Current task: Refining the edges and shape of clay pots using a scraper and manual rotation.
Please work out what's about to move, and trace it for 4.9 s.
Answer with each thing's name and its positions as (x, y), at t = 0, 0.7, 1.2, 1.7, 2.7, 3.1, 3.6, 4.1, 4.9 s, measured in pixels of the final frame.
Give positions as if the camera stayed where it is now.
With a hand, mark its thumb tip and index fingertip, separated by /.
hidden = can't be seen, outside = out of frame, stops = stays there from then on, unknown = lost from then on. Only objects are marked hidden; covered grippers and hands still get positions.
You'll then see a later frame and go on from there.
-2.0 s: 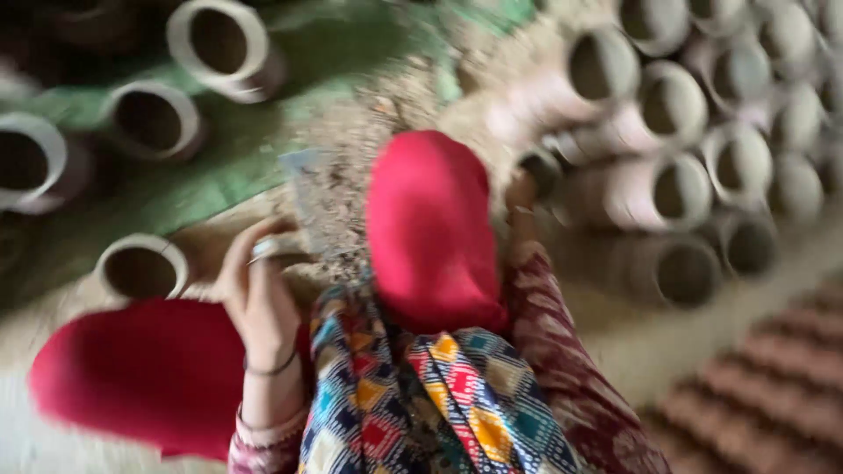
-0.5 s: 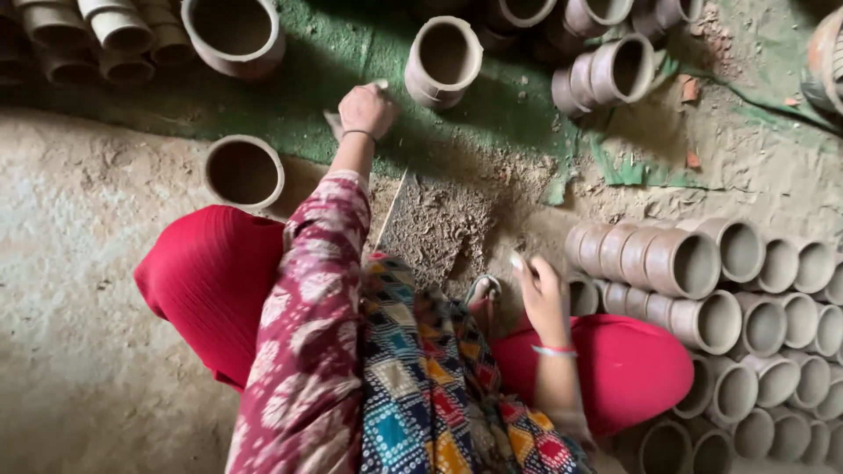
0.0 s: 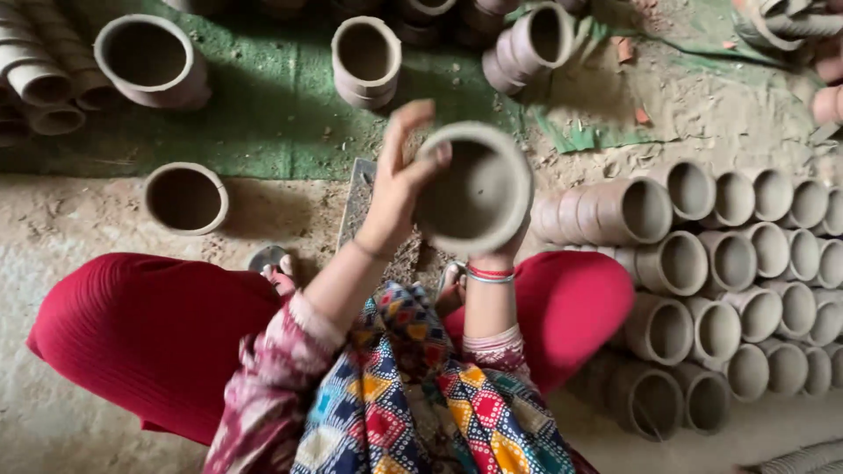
wide unfired clay pot: (472, 188) (435, 220) (444, 222) (445, 238) (429, 268) (420, 262) (458, 230) (440, 260) (456, 260)
metal ring scraper: (486, 233) (501, 222) (511, 227) (506, 228) (461, 258) (455, 262) (524, 245) (477, 242) (500, 247)
left hand: (441, 159)/(434, 119) (390, 233)/(397, 176) (395, 229)/(417, 178) (402, 226)/(446, 190) (422, 255)/(450, 172) (433, 240)/(432, 144) (410, 236)/(428, 175) (430, 243)/(459, 204) (429, 251)/(476, 202)
right hand: (511, 185)/(490, 153) (504, 236)/(507, 200) (509, 241)/(516, 207) (509, 228)/(512, 207) (451, 266)/(457, 232) (441, 262)/(444, 234) (504, 243)/(533, 220) (474, 234)/(475, 220) (491, 245)/(497, 221)

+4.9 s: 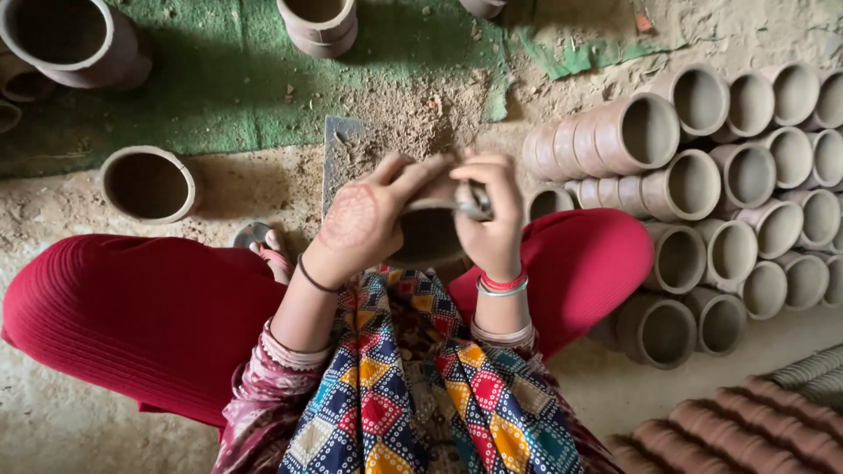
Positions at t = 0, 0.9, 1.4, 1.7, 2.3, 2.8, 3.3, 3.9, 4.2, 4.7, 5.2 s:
wide unfired clay pot: (424, 221) (450, 194) (428, 187) (416, 180) (417, 166) (442, 177) (416, 161) (470, 193) (453, 194) (435, 185) (420, 175)
metal ring scraper: (473, 200) (526, 163) (461, 222) (452, 220) (447, 221) (439, 218) (432, 215) (489, 198) (517, 190) (484, 209) (469, 239)
left hand: (397, 214)/(440, 152) (431, 194)/(418, 212) (428, 202)/(409, 224) (413, 191)/(403, 215) (351, 150)/(367, 181) (387, 163)/(393, 186) (355, 143)/(376, 152) (435, 197)/(423, 209) (449, 197)/(426, 208) (437, 212)/(410, 217) (384, 176)/(368, 207)
right hand: (465, 199)/(465, 171) (520, 183)/(534, 141) (428, 225)/(474, 180) (424, 222)/(466, 182) (419, 235)/(450, 191) (508, 175)/(493, 146) (409, 229)/(437, 182) (520, 180)/(496, 157) (509, 202)/(551, 159) (447, 224)/(489, 167) (440, 253)/(481, 196)

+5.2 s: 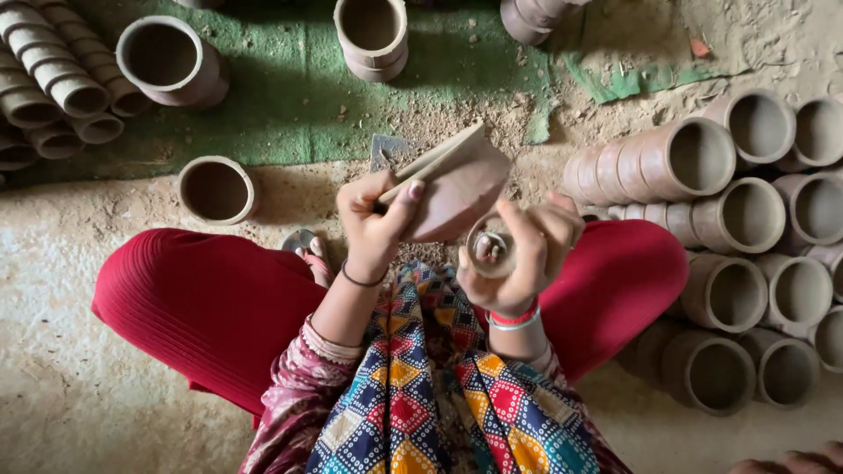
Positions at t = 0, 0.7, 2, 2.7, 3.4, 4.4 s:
wide unfired clay pot: (448, 184) (460, 181) (477, 201) (459, 190) (306, 143) (338, 167)
metal ring scraper: (491, 246) (589, 186) (565, 208) (544, 211) (442, 180) (400, 185)
left hand: (414, 184)/(398, 213) (376, 164)/(412, 149) (481, 238)/(502, 202) (456, 262)/(475, 211) (227, 163)/(250, 134) (351, 176)/(367, 166)
right hand: (462, 258)/(504, 204) (593, 220)/(603, 166) (564, 197)/(528, 164) (535, 233)/(534, 179) (442, 208)/(430, 181) (419, 206)/(417, 129)

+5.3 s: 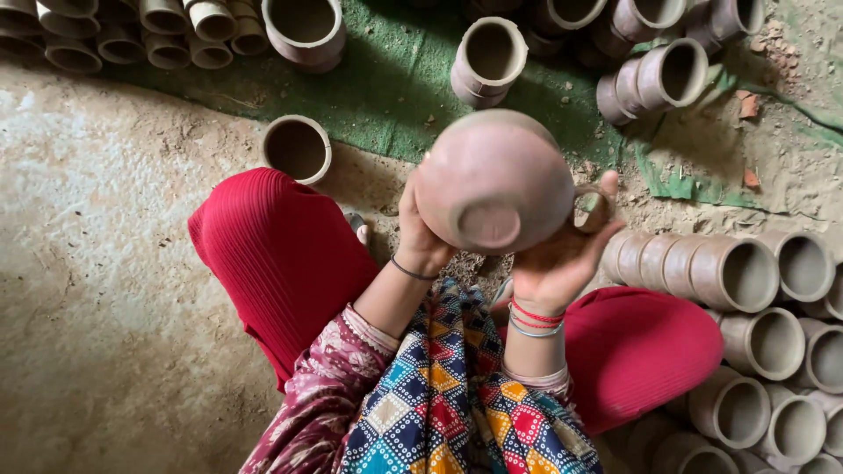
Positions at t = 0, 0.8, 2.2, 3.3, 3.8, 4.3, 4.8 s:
wide unfired clay pot: (494, 182) (512, 256) (689, 385) (593, 314) (623, 303) stops
wide unfired clay pot with seam: (303, 18) (303, 18) (303, 18) (303, 18) (303, 18) (303, 18) (296, 34)
metal ring scraper: (589, 208) (633, 237) (403, 149) (384, 150) (393, 121) (399, 99) (309, 86)
thin wooden stick: hidden hidden hidden (389, 178) (481, 192) (404, 160) (346, 149)
left hand: (413, 166)/(456, 152) (495, 246)/(468, 232) (412, 163)/(427, 176) (385, 155)/(397, 175) (478, 189)/(493, 183) (443, 170)/(382, 121) (402, 156)/(364, 121)
right hand: (622, 228)/(613, 179) (673, 264)/(666, 207) (796, 454)/(811, 443) (596, 320)/(603, 312) (609, 235)/(627, 205) (384, 123)/(395, 82) (307, 108)/(306, 76)

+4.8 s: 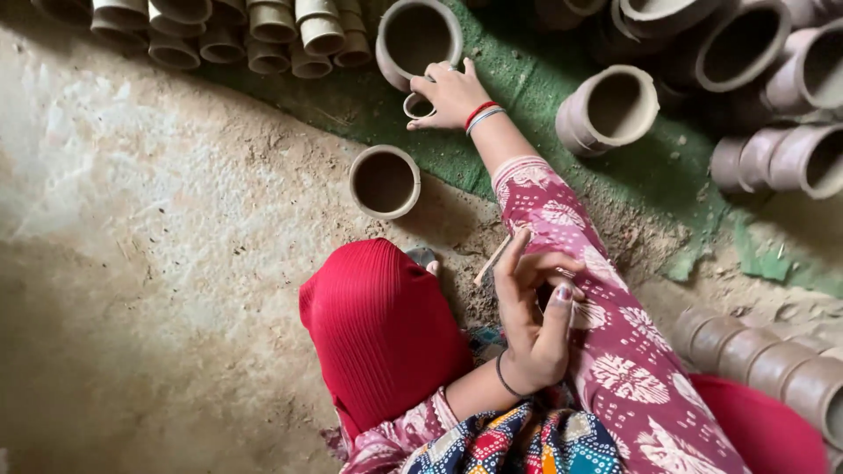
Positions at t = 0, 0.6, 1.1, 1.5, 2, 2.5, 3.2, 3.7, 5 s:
wide unfired clay pot with seam: (419, 42) (570, 182) (624, 318) (662, 353) (653, 388) (598, 399) (598, 306) (518, 218) (526, 244)
metal ring scraper: (420, 105) (680, 187) (779, 457) (768, 433) (755, 440) (642, 383) (707, 326) hidden hidden
thin wooden stick: (494, 258) (541, 257) hidden hidden hidden hidden hidden hidden hidden
left hand: (561, 289)/(523, 233) (501, 255)/(504, 215) (588, 326)/(610, 255) (603, 344)/(643, 284) (610, 360)/(686, 329) (603, 373)/(690, 305) (563, 301)/(599, 252) (495, 250)/(491, 247) (500, 256)/(499, 262)
right hand: (413, 131)/(419, 93) (651, 206)/(650, 170) (746, 472)/(786, 432) (761, 448)/(775, 397) (748, 452)/(744, 395) (620, 396)/(626, 358) (704, 321)/(688, 309) (574, 263)/(570, 271) (577, 235)/(581, 244)

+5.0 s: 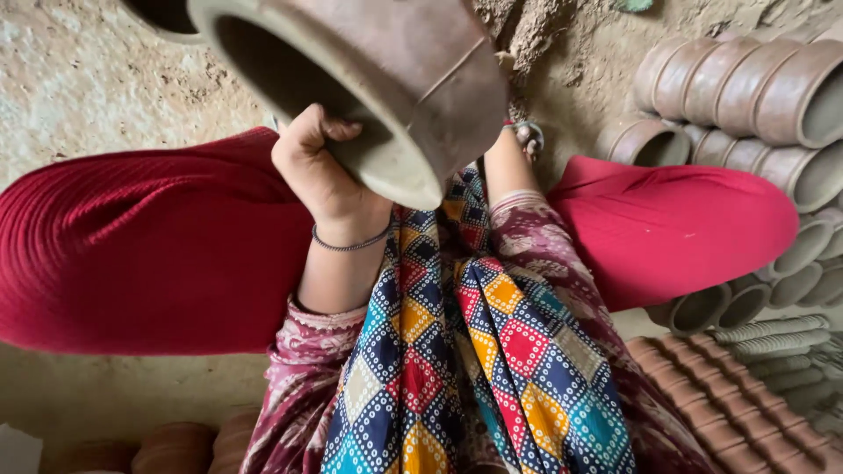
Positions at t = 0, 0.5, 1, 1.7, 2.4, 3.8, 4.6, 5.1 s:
wide unfired clay pot with seam: (362, 82) (295, 100) (212, 98) (122, 105) (152, 102) (361, 82) (378, 84) (369, 87)
metal ring scraper: hidden hidden (375, 10) (210, 10) (210, 10) (440, 64) (413, 43) (415, 38)
dark rectangular board: hidden hidden (233, 12) (278, 35) (244, 13) (362, 70) stops
left hand: (333, 116)/(328, 128) (279, 144)/(297, 136) (244, 151)/(253, 163) (177, 156)/(191, 169) (189, 166)/(192, 180) (419, 99)/(372, 44) (425, 97)/(398, 58) (433, 104)/(419, 75)
right hand: (492, 23)/(505, 34) outside (352, 21)/outside (259, 97)/(248, 61) (301, 13)/outside (467, 60)/(436, 51) (418, 43)/(411, 33) (330, 110)/(323, 92)

